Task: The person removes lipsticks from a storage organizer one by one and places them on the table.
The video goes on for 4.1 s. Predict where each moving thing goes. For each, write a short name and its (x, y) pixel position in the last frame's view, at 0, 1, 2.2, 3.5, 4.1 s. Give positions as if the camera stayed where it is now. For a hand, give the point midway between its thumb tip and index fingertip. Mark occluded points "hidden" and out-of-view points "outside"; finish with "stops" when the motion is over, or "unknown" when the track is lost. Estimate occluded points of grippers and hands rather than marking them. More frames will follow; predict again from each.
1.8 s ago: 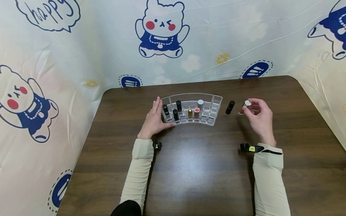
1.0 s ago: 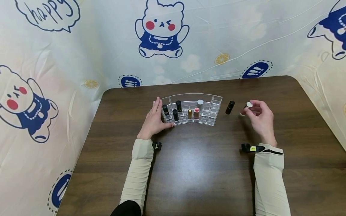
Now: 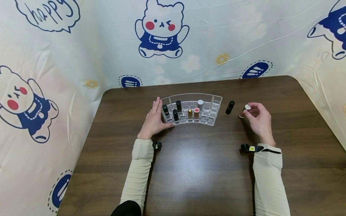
right hand: (242, 108) (241, 109) (242, 109) (233, 103) (205, 107)

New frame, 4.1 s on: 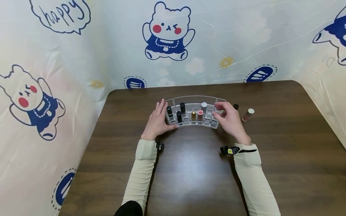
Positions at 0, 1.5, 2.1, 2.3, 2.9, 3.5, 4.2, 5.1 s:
gray lipstick with white top: (204, 108) (204, 108) (204, 108) (204, 109) (205, 108) (206, 107) (207, 107) (211, 109)
right hand: (209, 109) (198, 106) (198, 106) (198, 106) (199, 106) (201, 105) (202, 103) (207, 106)

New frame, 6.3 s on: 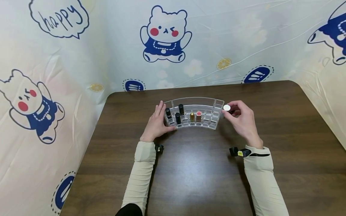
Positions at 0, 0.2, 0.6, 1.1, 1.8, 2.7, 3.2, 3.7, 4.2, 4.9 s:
gray lipstick with white top: (224, 112) (229, 112) (236, 111) (245, 110) (259, 111) (264, 112) (265, 113) (264, 115) (263, 118) (261, 119)
right hand: (221, 109) (226, 109) (234, 107) (242, 106) (257, 106) (262, 107) (263, 109) (263, 110) (261, 113) (259, 114)

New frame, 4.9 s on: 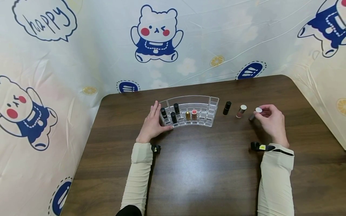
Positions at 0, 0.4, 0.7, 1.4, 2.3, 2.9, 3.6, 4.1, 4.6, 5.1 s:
right hand: (253, 110) (253, 110) (253, 111) (253, 110) (257, 99) (229, 97) (204, 100) (195, 106) (188, 112) (188, 112)

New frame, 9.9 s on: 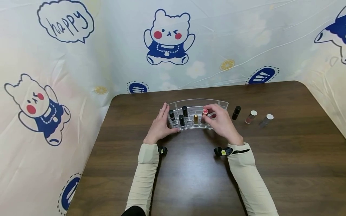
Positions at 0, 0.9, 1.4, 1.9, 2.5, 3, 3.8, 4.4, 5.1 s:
reddish lip gloss with red lips logo: (204, 116) (221, 116) (236, 114) (252, 113) (268, 112) (278, 113) (287, 115) (286, 119) (284, 121)
right hand: (199, 113) (217, 112) (232, 110) (249, 107) (268, 106) (278, 106) (287, 109) (285, 113) (284, 115)

